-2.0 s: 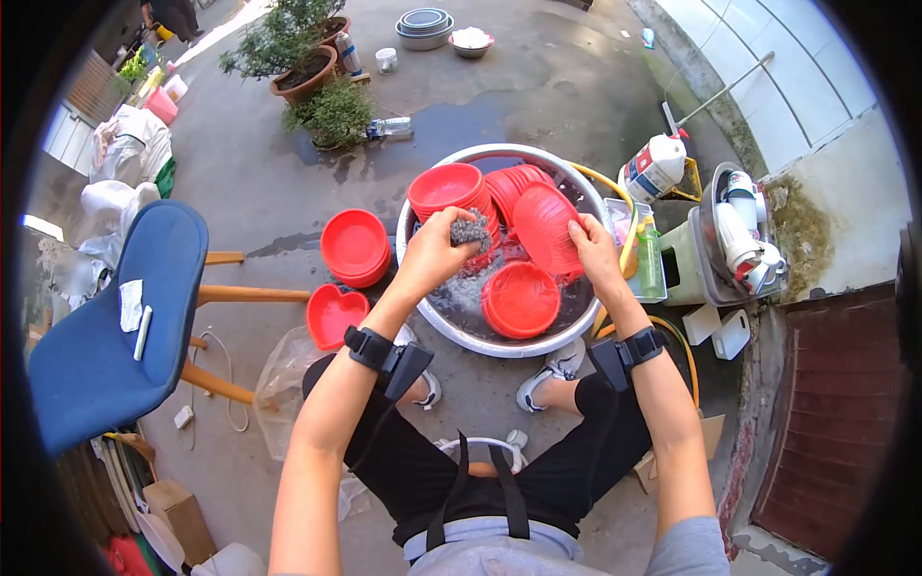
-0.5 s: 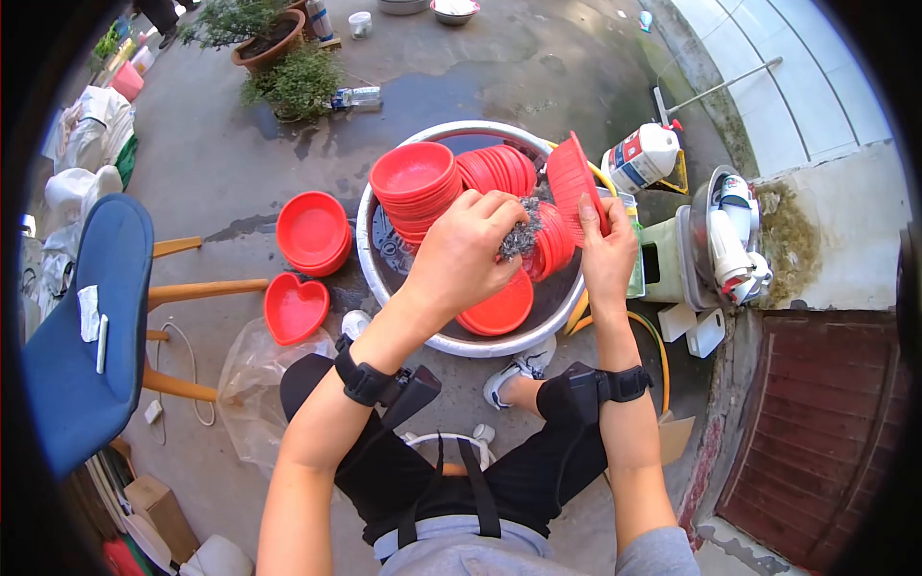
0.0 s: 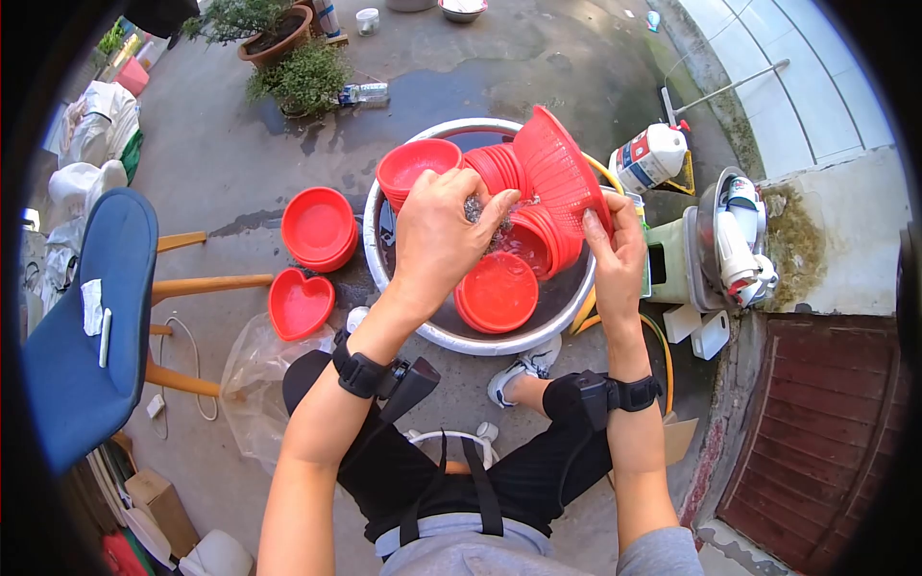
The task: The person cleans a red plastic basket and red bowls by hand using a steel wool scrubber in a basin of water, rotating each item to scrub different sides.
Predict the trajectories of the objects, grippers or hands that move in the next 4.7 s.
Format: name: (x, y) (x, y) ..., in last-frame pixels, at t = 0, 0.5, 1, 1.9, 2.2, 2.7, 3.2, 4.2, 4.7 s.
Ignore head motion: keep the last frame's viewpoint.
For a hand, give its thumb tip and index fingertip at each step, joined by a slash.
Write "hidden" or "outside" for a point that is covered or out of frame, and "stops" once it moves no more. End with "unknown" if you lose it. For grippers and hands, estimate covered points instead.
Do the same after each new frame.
steel wool scrubber: (477, 210) (477, 242) (485, 249) (490, 253) (491, 246) (492, 234) (492, 223) (491, 195) (491, 211)
pinkish-red plastic basket: (559, 176) (540, 216) (538, 213) (531, 211) (528, 211) (519, 145) (590, 167) (507, 211) (524, 233)
left hand: (513, 202)/(479, 200) (503, 203)/(501, 180) (512, 212)/(507, 200) (515, 219)/(513, 204) (513, 219)/(513, 205) (497, 201)/(504, 183) (507, 197)/(500, 181) (474, 212)/(487, 192) (471, 223)/(485, 200)
right hand: (588, 211)/(587, 201) (586, 246)/(583, 227) (553, 243)/(564, 217) (546, 246)/(556, 226) (541, 253)/(548, 227) (635, 201)/(609, 209) (609, 223)/(613, 198) (554, 250)/(569, 206) (560, 255)/(575, 230)

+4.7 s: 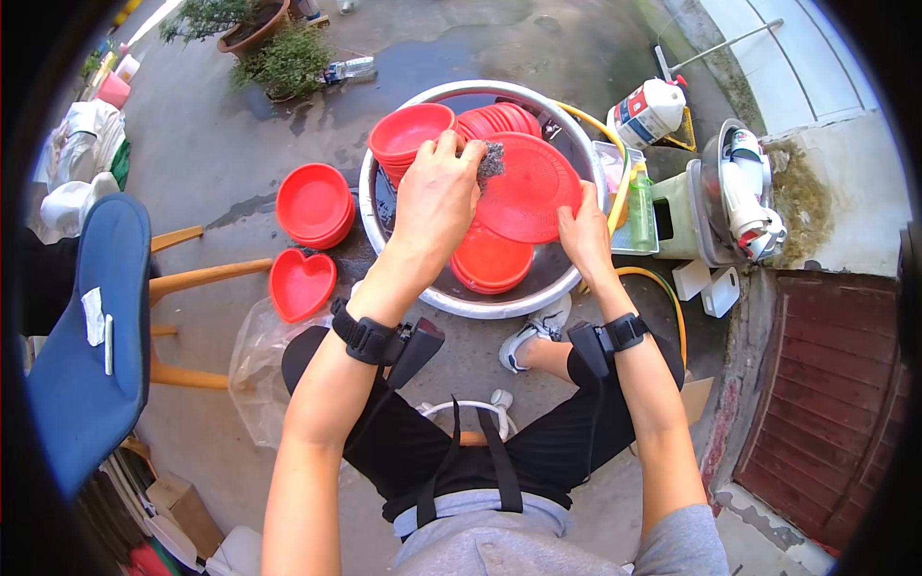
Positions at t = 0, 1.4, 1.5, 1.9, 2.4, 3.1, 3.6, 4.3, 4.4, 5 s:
steel wool scrubber: (488, 161) (442, 154) (434, 155) (424, 189) (460, 252) (455, 254) (455, 236) (453, 194) (445, 199) (447, 210)
pinkish-red plastic basket: (524, 187) (445, 243) (440, 245) (475, 258) (466, 259) (463, 254) (482, 220) (489, 152) (486, 155) (500, 151)
left hand: (468, 176)/(481, 151) (434, 171)/(431, 139) (426, 173)/(424, 141) (417, 204)/(416, 175) (458, 258)/(454, 244) (455, 262)/(452, 245) (437, 242)/(427, 233) (438, 159)/(414, 131) (433, 153)/(418, 125) (448, 151)/(443, 125)
right hand: (564, 207)/(577, 182) (456, 269)/(445, 262) (451, 269)/(442, 262) (490, 282)/(488, 275) (488, 273)/(492, 281) (484, 270)/(482, 285) (514, 238)/(519, 215) (559, 178)/(564, 132) (552, 177)/(557, 126) (465, 164)/(455, 156)

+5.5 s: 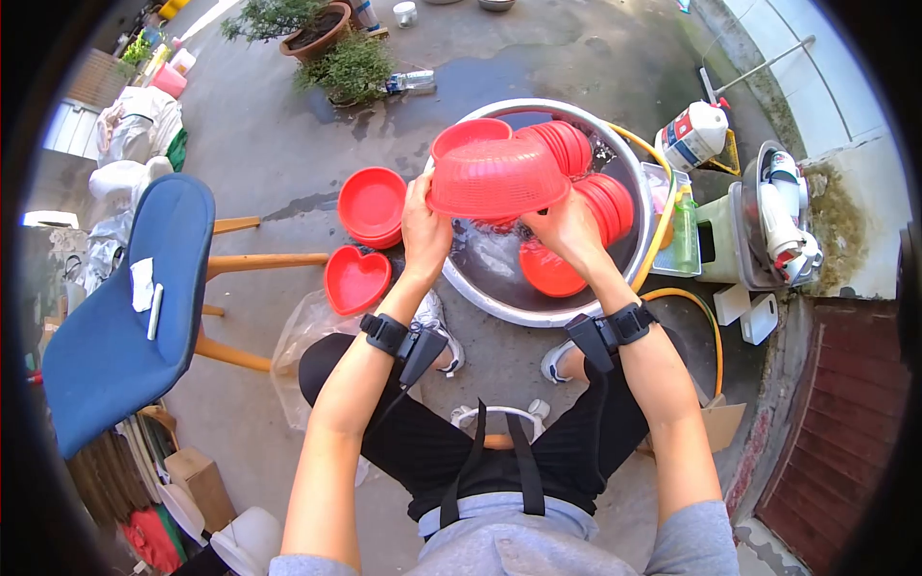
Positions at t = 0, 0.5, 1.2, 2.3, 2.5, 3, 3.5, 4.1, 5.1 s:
steel wool scrubber: (504, 223) (569, 192) (593, 183) (631, 180) (634, 175) (646, 164) (628, 190) (631, 196) (543, 182)
pinkish-red plastic basket: (497, 179) (378, 182) (373, 196) stops
orange-red plastic basket: (555, 262) (555, 262) (555, 262) (555, 242) (538, 213) (557, 171) (550, 125) (570, 121) (585, 103)
left hand: (446, 187)/(442, 170) (375, 212)/(385, 225) (510, 259)/(509, 256) (535, 238)/(527, 244) (504, 188)/(517, 192) (500, 137)/(517, 141) (543, 197)/(566, 182) (538, 194)/(568, 172) (546, 184)/(542, 156)
right hand: (524, 209)/(531, 181) (570, 202)/(572, 172) (593, 194)/(599, 165) (630, 187)/(640, 163) (632, 181)/(648, 161) (651, 153)/(663, 142) (631, 148)/(632, 144) (625, 155)/(632, 151) (623, 143)/(615, 140)

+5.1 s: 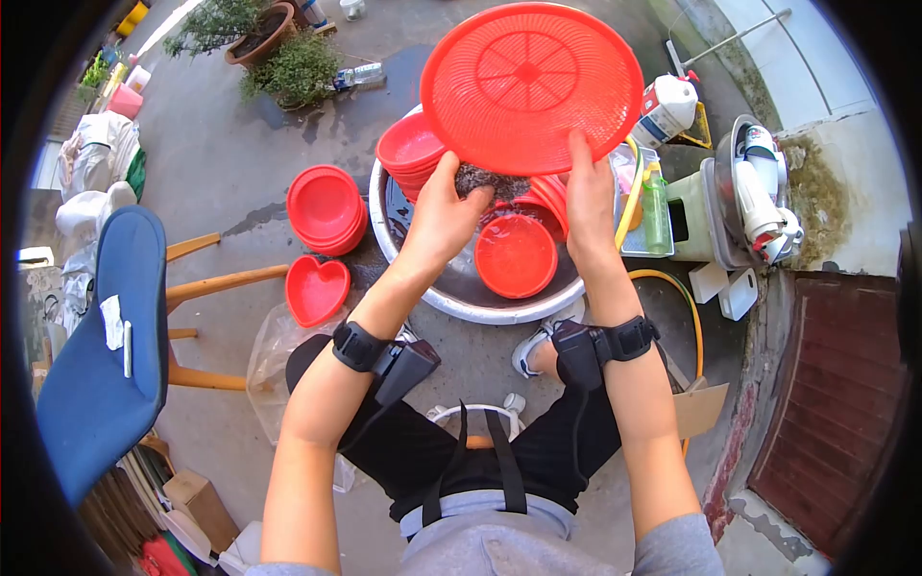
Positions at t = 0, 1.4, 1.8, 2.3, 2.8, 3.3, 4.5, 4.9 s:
steel wool scrubber: (487, 181) (423, 155) (423, 156) (425, 158) (418, 151) (394, 145) (439, 150) (455, 149)
orange-red plastic basket: (532, 88) (457, 258) (461, 261) (506, 216) (560, 116) (478, 135) (547, 93) (541, 85)
left hand: (490, 184)/(484, 153) (415, 156)/(410, 144) (416, 158)/(413, 146) (421, 160)/(417, 143) (410, 152)/(405, 134) (411, 134)/(402, 118) (436, 159)/(426, 130) (451, 166)/(445, 132)
right hand: (576, 132)/(568, 128) (481, 277)/(480, 283) (488, 280)/(488, 286) (544, 235)/(560, 215) (614, 168)/(620, 140) (566, 177)/(560, 150) (587, 155)/(588, 133) (572, 153)/(577, 129)

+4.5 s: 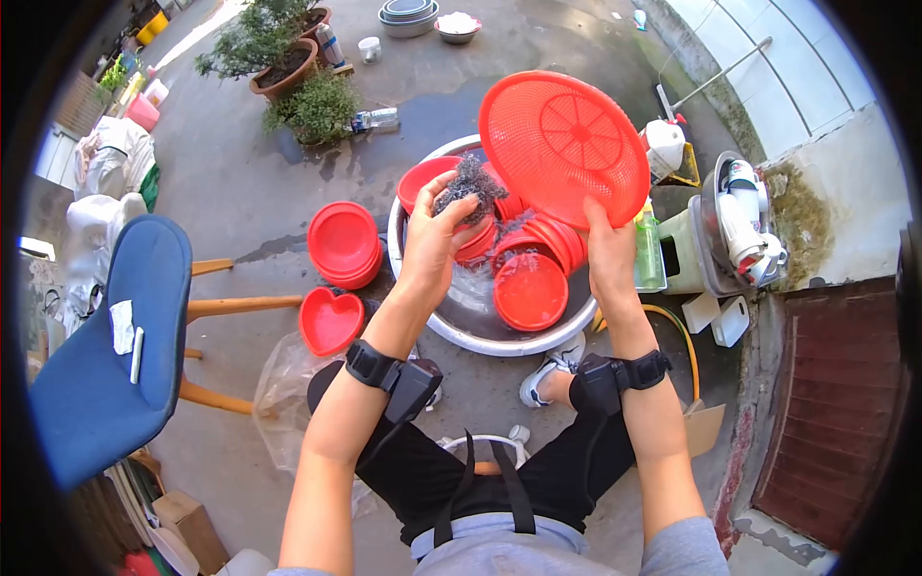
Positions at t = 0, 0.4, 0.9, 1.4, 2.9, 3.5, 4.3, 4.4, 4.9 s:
steel wool scrubber: (470, 192) (483, 191) (487, 203) (480, 199) (485, 238) (462, 261) (456, 264) (457, 266) (453, 250)
orange-red plastic basket: (565, 148) (561, 142) (570, 141) (546, 146) (564, 146) (534, 209) (573, 239) (575, 244) (575, 235)
left hand: (469, 198)/(457, 174) (482, 205)/(474, 176) (484, 205)/(477, 196) (492, 200)/(479, 181) (480, 197)/(479, 206) (465, 203)/(485, 204) (471, 235)/(471, 224) (470, 236)/(467, 226) (461, 223)/(461, 211)
right hand: (590, 197)/(590, 179) (578, 196)/(582, 176) (584, 195)/(591, 175) (580, 197)/(577, 182) (587, 197)/(594, 176) (599, 207)/(617, 164) (612, 206)/(597, 187) (609, 210)/(592, 192) (608, 211)/(590, 189)

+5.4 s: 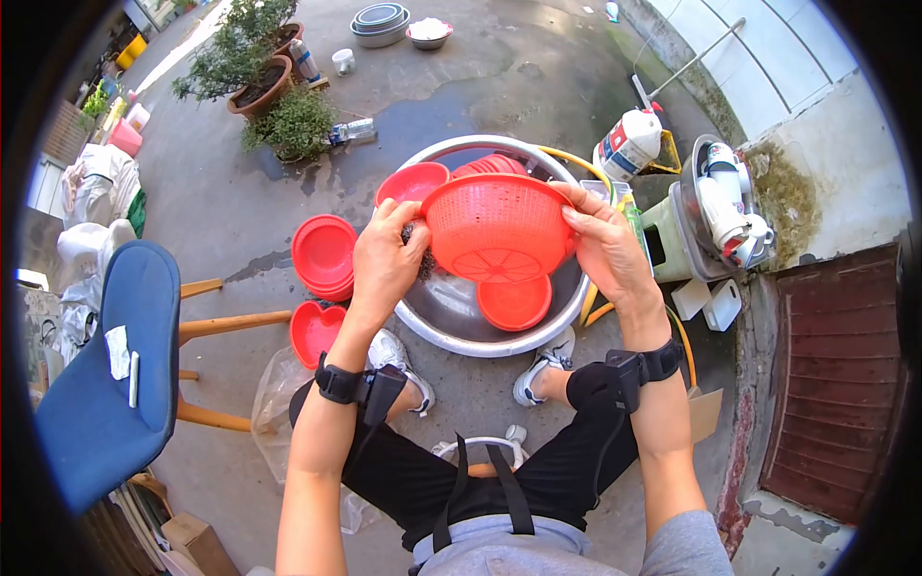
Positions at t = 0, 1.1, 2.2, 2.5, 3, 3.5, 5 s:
steel wool scrubber: (418, 252) (295, 211) (238, 239) (237, 236) (279, 217) (362, 195) (477, 186)
orange-red plastic basket: (498, 228) (360, 254) (289, 240) (296, 243) (301, 244) (301, 244) hidden
orange-red plastic basket: (514, 295) (514, 295) (514, 295) (514, 295) (514, 295) (515, 291) (561, 192)
left hand: (423, 224)/(423, 211) (270, 209)/(278, 207) (210, 251)/(224, 241) (209, 248)/(221, 237) (245, 224)/(259, 213) (328, 191)/(341, 184) (437, 175)/(455, 180)
right hand: (569, 209)/(550, 188) (460, 261)/(459, 248) (350, 246)/(346, 218) (356, 248)/(347, 224) (416, 283)/(418, 274) (501, 329)/(510, 325) (601, 197)/(594, 182)

